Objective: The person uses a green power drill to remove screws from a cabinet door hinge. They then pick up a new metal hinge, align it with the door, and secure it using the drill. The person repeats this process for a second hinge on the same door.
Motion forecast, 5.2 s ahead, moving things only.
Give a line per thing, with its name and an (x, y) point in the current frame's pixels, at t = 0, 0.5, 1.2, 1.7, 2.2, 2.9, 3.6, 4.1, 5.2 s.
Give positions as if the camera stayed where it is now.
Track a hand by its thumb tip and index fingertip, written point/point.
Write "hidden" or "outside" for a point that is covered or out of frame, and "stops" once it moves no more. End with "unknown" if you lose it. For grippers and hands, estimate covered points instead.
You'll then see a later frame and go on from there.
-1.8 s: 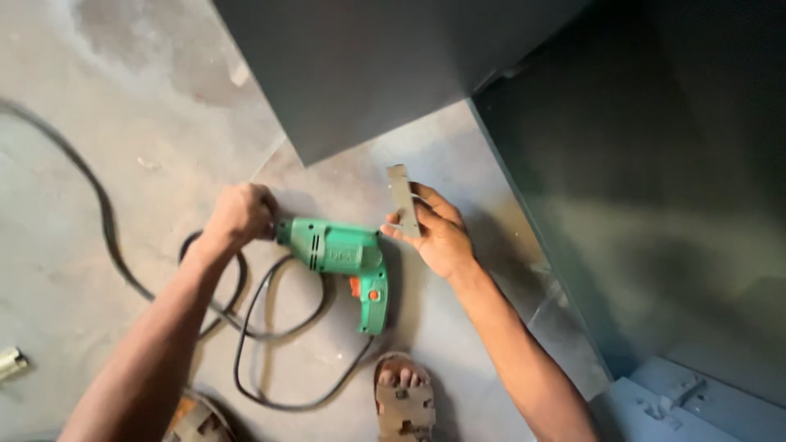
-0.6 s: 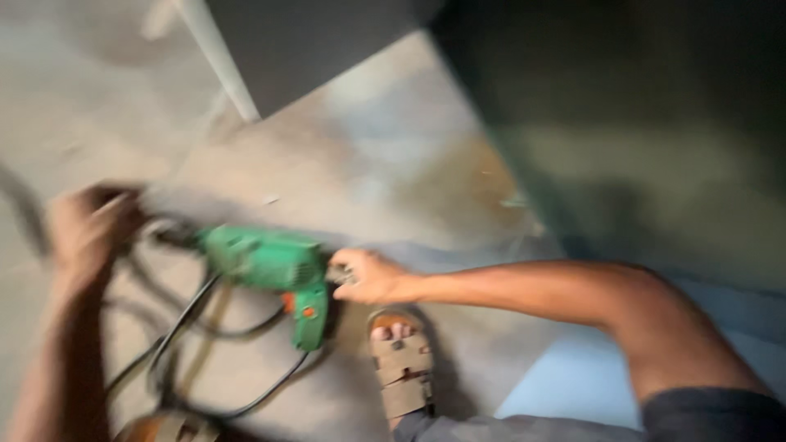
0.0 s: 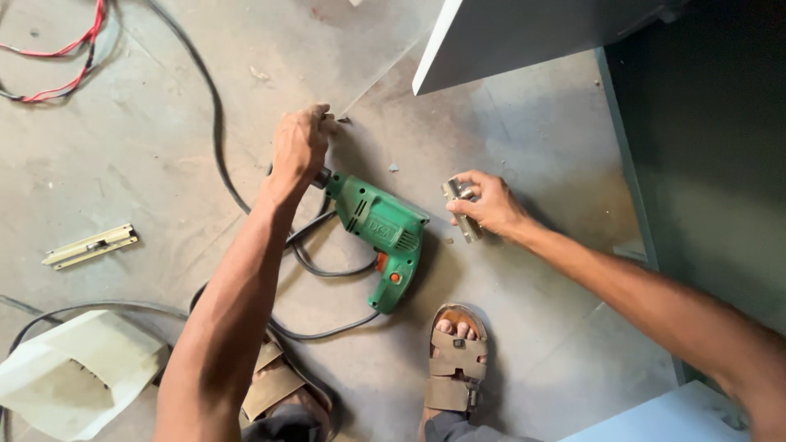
brass sliding barrel bolt: (462, 210) (456, 197) (450, 178) (436, 167) (427, 134) (414, 77) (418, 65) (414, 66) (414, 102)
left hand: (331, 117)/(329, 104) (315, 122)/(316, 110) (274, 150)/(279, 150) (271, 140)/(261, 129) (406, 132)/(397, 114) (410, 91)/(410, 83) (409, 79)/(404, 73) (406, 79)/(404, 71) (415, 119)/(408, 110)
right hand: (451, 205)/(452, 184) (446, 196)/(448, 172) (447, 184)/(453, 164) (445, 177)/(449, 145) (438, 148)/(438, 128) (424, 76)/(429, 66) (426, 68)/(436, 59) (423, 65)/(434, 58) (412, 105)/(425, 93)

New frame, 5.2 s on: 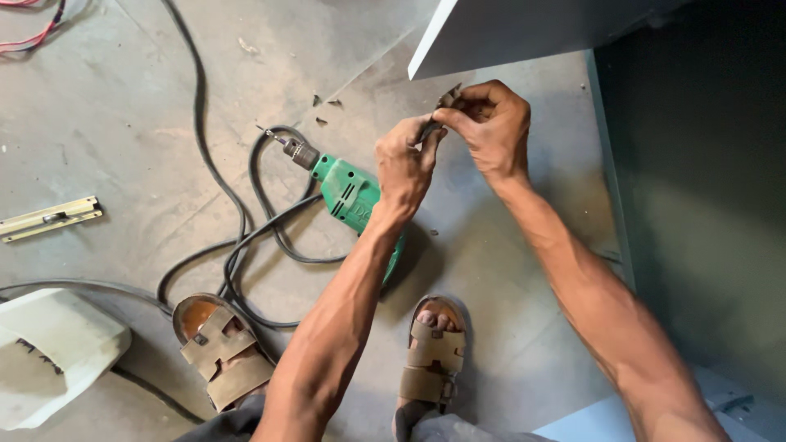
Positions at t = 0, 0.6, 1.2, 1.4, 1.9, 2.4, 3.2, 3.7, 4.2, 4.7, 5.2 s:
brass sliding barrel bolt: (443, 108) (461, 108) (490, 130) (487, 123) (494, 127) (490, 143) (644, 146) (641, 148) (646, 156) (672, 173) (697, 188)
white cabinet door with grey inner face: (510, 29) (510, 29) (510, 29) (510, 29) (510, 29) (510, 29) (456, 83) (430, 109) (634, 111) outside outside
left hand: (440, 128)/(434, 116) (453, 132)/(450, 120) (472, 137)/(476, 128) (469, 131)/(474, 122) (478, 141)/(480, 132) (475, 150)/(470, 126) (444, 163)/(445, 149) (399, 84)/(389, 80) unknown
right hand: (441, 112)/(457, 100) (460, 117)/(480, 71) (494, 133)/(495, 110) (497, 126)/(495, 100) (507, 127)/(496, 110) (476, 165)/(496, 131) (622, 161)/(683, 118) (610, 158)/(666, 123) (619, 162)/(687, 129) (673, 131)/(734, 105) (651, 188)/(701, 174)

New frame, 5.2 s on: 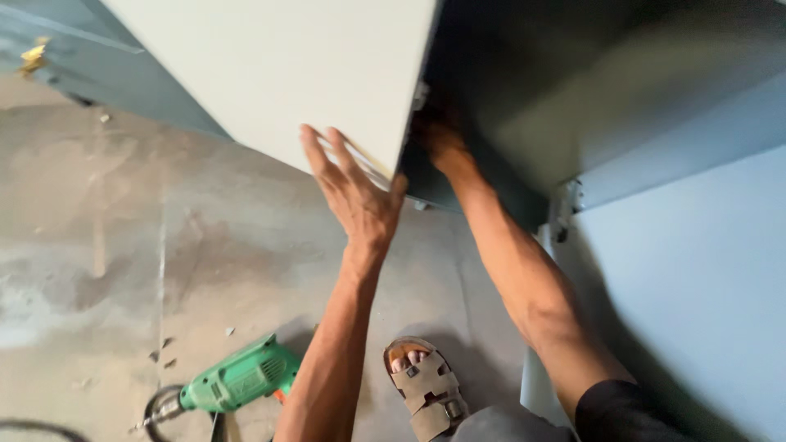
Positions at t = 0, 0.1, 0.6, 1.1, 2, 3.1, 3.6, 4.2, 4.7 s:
brass sliding barrel bolt: (420, 97) hidden hidden hidden (393, 231) (389, 223) (387, 217) (391, 211) (396, 211)
white cabinet door with grey inner face: (313, 68) (297, 66) (315, 83) (428, 93) stops
left hand: (400, 170)/(330, 132) (400, 156)/(331, 122) (366, 174)/(320, 127) (388, 199)/(359, 156) (399, 254)/(387, 215) (390, 245)/(391, 209) (387, 239)/(390, 205) (394, 234)/(396, 201) (405, 237)/(398, 201)
right hand: (403, 126)/(410, 89) (403, 132)/(409, 95) (412, 155)/(403, 129) (435, 157)/(434, 148) (401, 238)/(394, 209) (402, 228)/(396, 201) (397, 219)/(394, 197) (398, 211)/(396, 191) (401, 207)/(402, 195)

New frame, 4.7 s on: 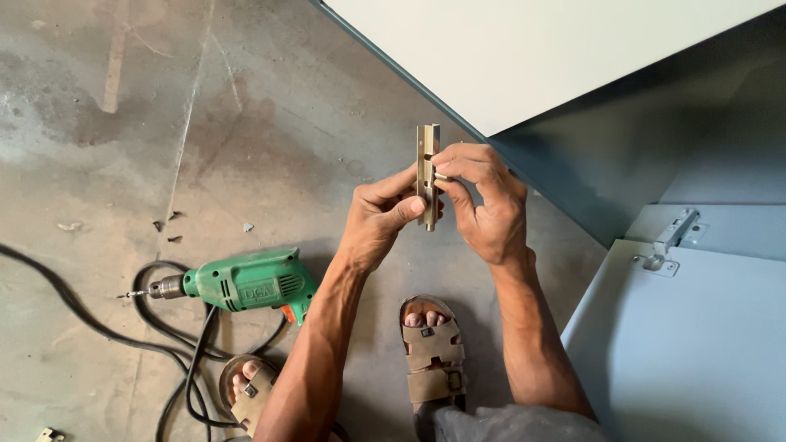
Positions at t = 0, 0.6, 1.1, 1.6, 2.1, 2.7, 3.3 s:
brass sliding barrel bolt: (427, 174) (461, 163) (590, 109) hidden hidden hidden (550, 112)
small metal screw: hidden hidden (426, 190) (406, 187) (403, 188) (389, 190) hidden
left hand: (424, 204)/(428, 161) (454, 181)/(451, 156) (452, 179)/(452, 166) (426, 174)/(427, 163) (423, 172)/(424, 161) (407, 174)/(407, 165) (393, 178)/(396, 170)
right hand: (435, 174)/(444, 163) (465, 189)/(477, 156) (587, 125)/(602, 117) (531, 114)/(539, 96) (484, 131)/(506, 110) (522, 58)/(535, 35) (542, 119)/(561, 104)

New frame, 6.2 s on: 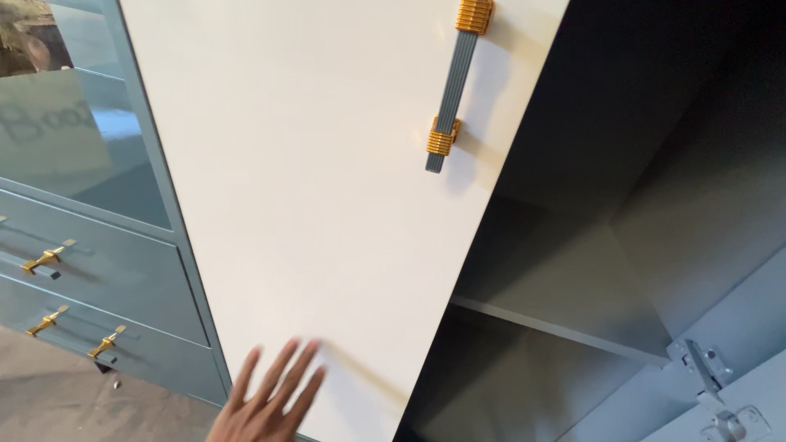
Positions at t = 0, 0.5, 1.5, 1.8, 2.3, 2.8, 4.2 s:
white cabinet door with grey inner face: (325, 196) (342, 340) stops
left hand: (313, 419)/(320, 366) outside outside outside outside outside outside
right hand: (365, 437)/(379, 421) outside outside/(378, 437) outside/(377, 435) outside/(375, 434) outside/(373, 432) outside/(369, 428)

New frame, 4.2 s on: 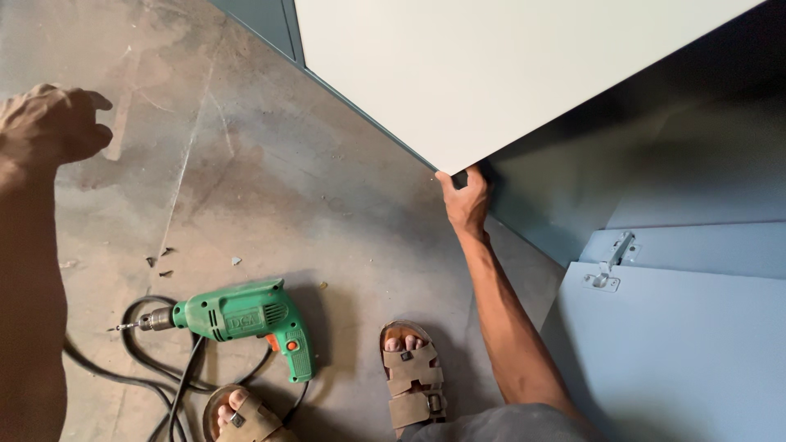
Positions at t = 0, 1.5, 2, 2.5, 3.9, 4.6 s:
brass sliding barrel bolt: hidden hidden hidden (332, 232) (202, 178) (187, 179)
white cabinet door with grey inner face: (473, 64) (473, 64) (511, 42) (283, 19) outside (231, 59)
left hand: (105, 123)/(116, 92) (103, 138)/(128, 112) (388, 243)/(371, 187) (339, 235)/(306, 216) (204, 190)/(140, 151) (190, 184)/(133, 162)
right hand: (434, 165)/(451, 154) (433, 170)/(451, 160) (403, 207)/(423, 189) (336, 232)/(330, 232) (209, 178)/(201, 154) (207, 166)/(196, 160)

